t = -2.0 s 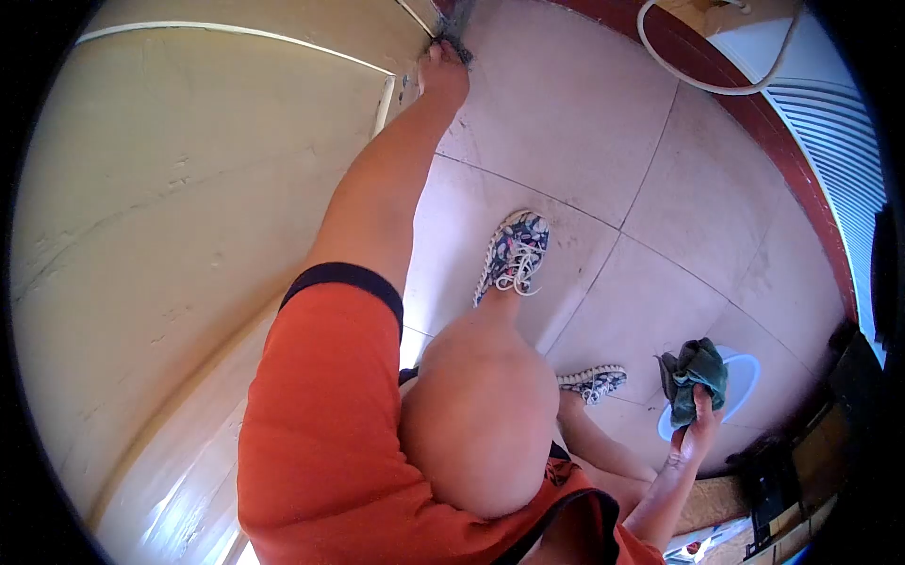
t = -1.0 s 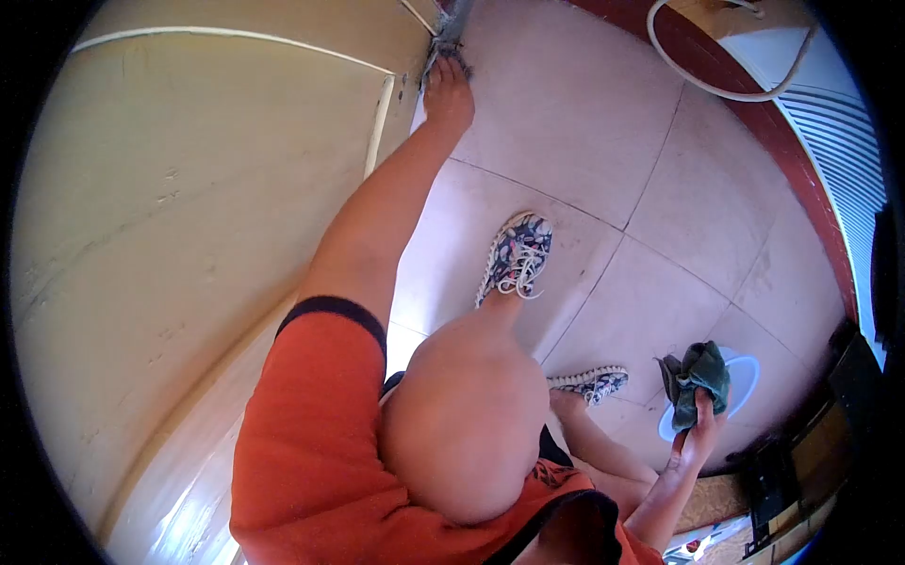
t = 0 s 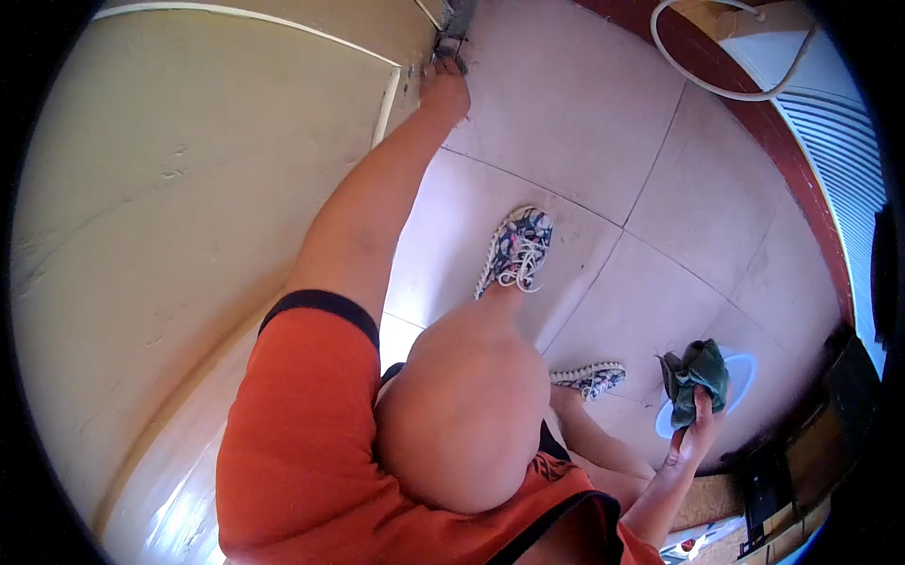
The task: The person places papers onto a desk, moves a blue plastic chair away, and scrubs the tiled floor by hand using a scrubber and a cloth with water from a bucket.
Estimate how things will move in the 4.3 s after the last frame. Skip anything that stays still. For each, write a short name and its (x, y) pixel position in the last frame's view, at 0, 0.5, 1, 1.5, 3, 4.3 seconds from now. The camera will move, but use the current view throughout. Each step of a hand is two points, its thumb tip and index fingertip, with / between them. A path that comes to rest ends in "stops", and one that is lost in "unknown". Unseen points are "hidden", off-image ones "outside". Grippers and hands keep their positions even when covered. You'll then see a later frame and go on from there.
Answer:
gray scrubbing cloth: (450, 61) (453, 62) (451, 67) (428, 195) (491, 174) (509, 44)
green cloth: (694, 377) (696, 377) (700, 377) (699, 380) (701, 381) (719, 344)
left hand: (456, 82)/(444, 57) (456, 78)/(454, 55) (449, 91)/(450, 63) (439, 215)/(433, 187) (500, 200)/(504, 171) (511, 68)/(505, 39)
right hand: (702, 389)/(719, 365) (701, 388)/(718, 364) (704, 388)/(722, 364) (709, 391)/(721, 372) (704, 395)/(720, 373) (724, 352)/(733, 332)

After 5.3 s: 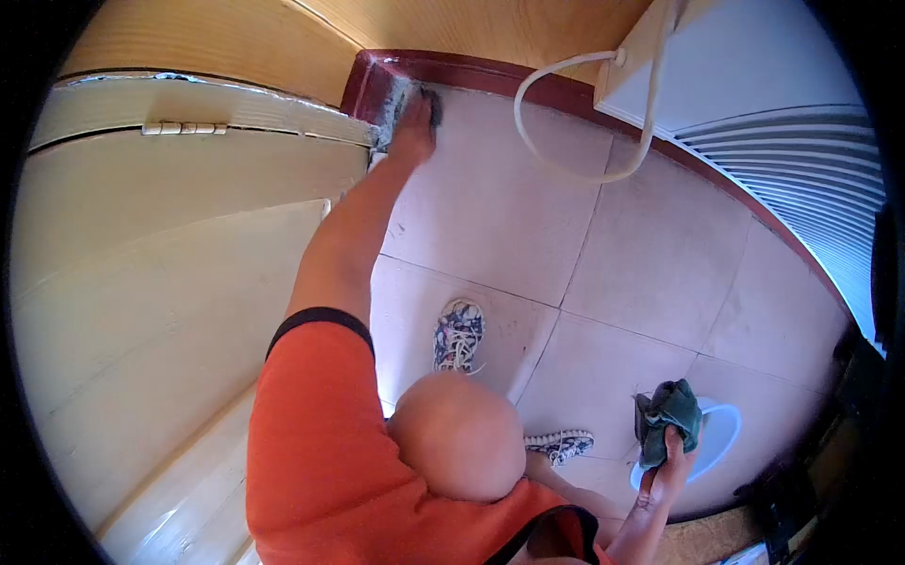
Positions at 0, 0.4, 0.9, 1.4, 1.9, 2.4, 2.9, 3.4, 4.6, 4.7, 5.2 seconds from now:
gray scrubbing cloth: (427, 106) (419, 109) (449, 106) (423, 135) (549, 131) (613, 161) (573, 143) (417, 117) (410, 167) (410, 158) (406, 114)
green cloth: (667, 417) (669, 425) (668, 425) (672, 426) (670, 425) (662, 433) (667, 437) (676, 444) (663, 441) stops
left hand: (429, 127)/(425, 99) (420, 130)/(415, 103) (462, 117)/(451, 98) (440, 151)/(422, 128) (554, 149)/(558, 138) (615, 178)/(617, 152) (593, 170)/(584, 136) (429, 136)/(413, 109) (422, 189)/(408, 161) (419, 179)/(416, 152) (405, 139)/(412, 109)
right hand: (672, 427)/(687, 402) (675, 439)/(688, 415) (674, 440)/(692, 415) (679, 441)/(700, 415) (675, 438)/(696, 411) (673, 456)/(693, 424) (678, 457)/(701, 429) (686, 466)/(708, 438) (667, 461)/(687, 436) (666, 456)/(685, 430) (663, 459)/(686, 428)

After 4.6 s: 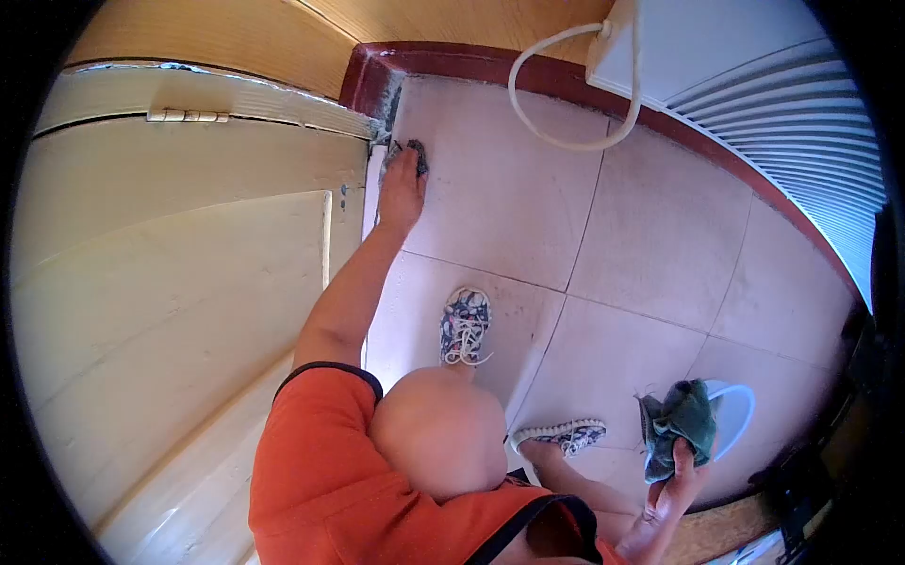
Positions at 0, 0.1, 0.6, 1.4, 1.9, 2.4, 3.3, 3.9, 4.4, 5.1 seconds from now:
gray scrubbing cloth: (410, 155) (410, 148) (404, 106) (407, 121) hidden hidden (537, 357) (674, 357) (699, 353) (627, 206)
green cloth: (677, 425) (675, 423) (676, 423) (671, 421) (632, 345) (633, 355) (595, 358) (588, 350) stops
left hand: (423, 177)/(408, 150) (420, 168)/(416, 141) (405, 130)/(411, 101) (400, 148)/(412, 120) (522, 227)/(537, 204) (504, 257)/(507, 239) (557, 359)/(583, 321) (670, 381)/(686, 327) (399, 309)/(403, 295) (426, 302)/(428, 293)
right hand: (683, 442)/(702, 416) (682, 436)/(700, 409) (679, 440)/(701, 407) (675, 435)/(701, 402) (682, 469)/(708, 438) (638, 518)/(681, 496) (580, 461)/(602, 419) (674, 366)/(675, 333) (693, 369)/(706, 352) (610, 222)/(608, 195)

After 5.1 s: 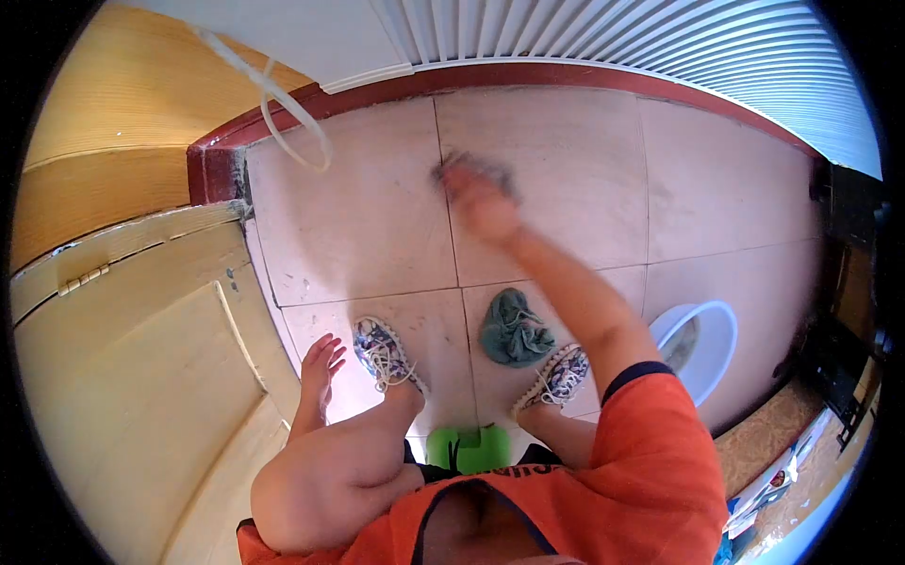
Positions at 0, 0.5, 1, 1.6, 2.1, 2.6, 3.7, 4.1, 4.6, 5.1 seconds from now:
gray scrubbing cloth: (477, 177) (433, 129) (544, 125) (591, 126) (620, 126) (648, 139) (654, 271) (527, 224) (558, 185) (585, 171)
left hand: (330, 346)/(332, 336) (326, 346)/(327, 334) (325, 353)/(325, 341) (325, 347)/(323, 334) (325, 352)/(323, 340) (316, 354)/(312, 341) (324, 348)/(319, 333) (325, 351)/(321, 334) (324, 358)/(320, 344) (331, 364)/(328, 351)
right hand: (464, 201)/(451, 175) (420, 142)/(412, 116) (519, 117)/(527, 97) (569, 114)/(576, 95) (601, 113)/(607, 100) (629, 120)/(638, 110) (625, 253)/(642, 240) (511, 246)/(503, 219) (533, 191)/(539, 162) (550, 175)/(561, 150)

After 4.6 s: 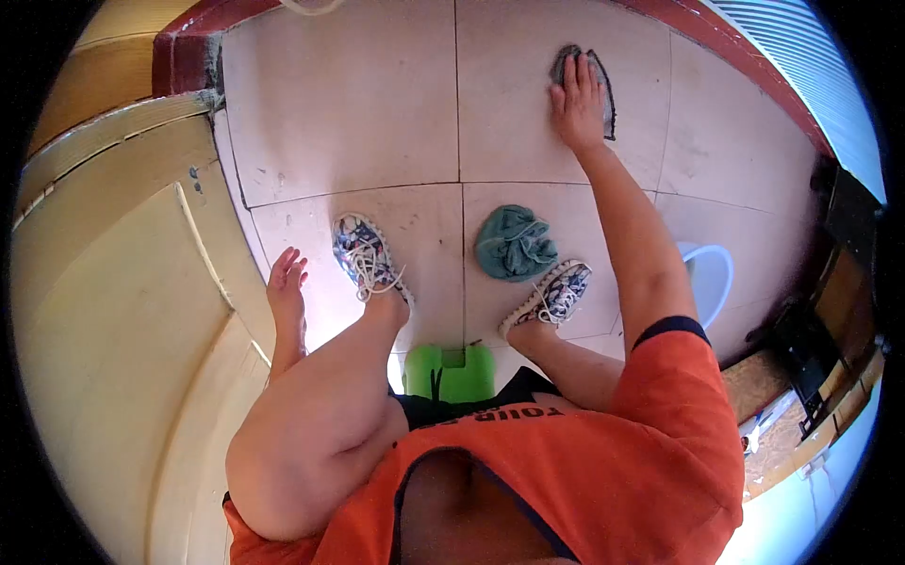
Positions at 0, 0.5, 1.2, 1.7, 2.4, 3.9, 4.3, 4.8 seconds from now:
gray scrubbing cloth: (585, 88) (615, 81) (443, 116) (461, 105) (512, 16) (463, 85) (383, 104) (366, 106)
right hand: (557, 89)/(568, 60) (575, 77)/(591, 55) (434, 146)/(418, 124) (444, 128)/(426, 105) (484, 21)/(489, 1) (459, 78)/(451, 51) (382, 129)/(368, 105) (366, 140)/(348, 119)

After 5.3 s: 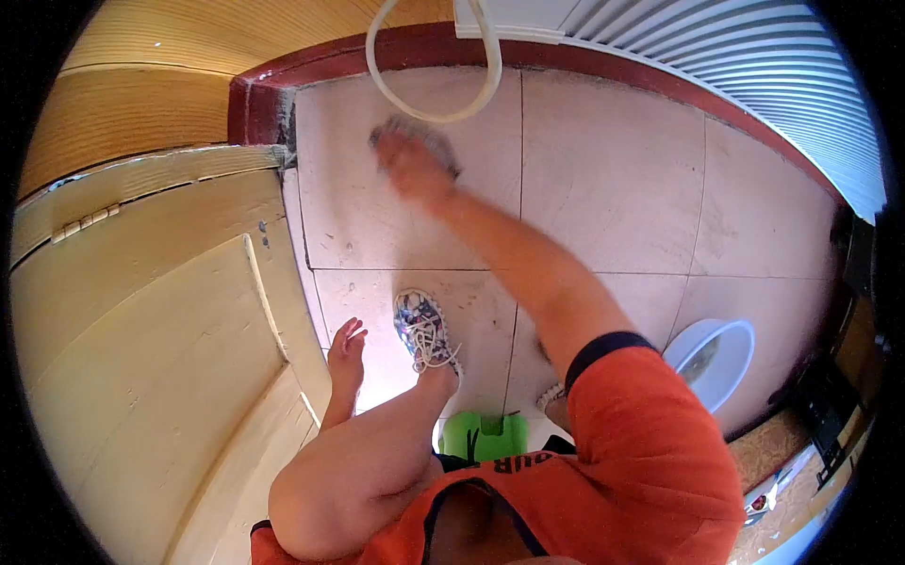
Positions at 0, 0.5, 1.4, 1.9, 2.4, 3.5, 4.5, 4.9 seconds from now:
gray scrubbing cloth: (414, 147) (414, 119) (382, 212) (345, 259) (415, 90) (445, 103) (327, 120) (329, 127)
left hand: (359, 337)/(353, 320) (355, 339)/(350, 322) (362, 333)/(333, 329) stops
right hand: (401, 179)/(390, 155) (391, 150)/(383, 124) (382, 234)/(357, 218) (336, 260)/(319, 251) (397, 105)/(388, 83) (422, 107)/(418, 83) (315, 135)/(302, 120) (320, 141)/(304, 122)

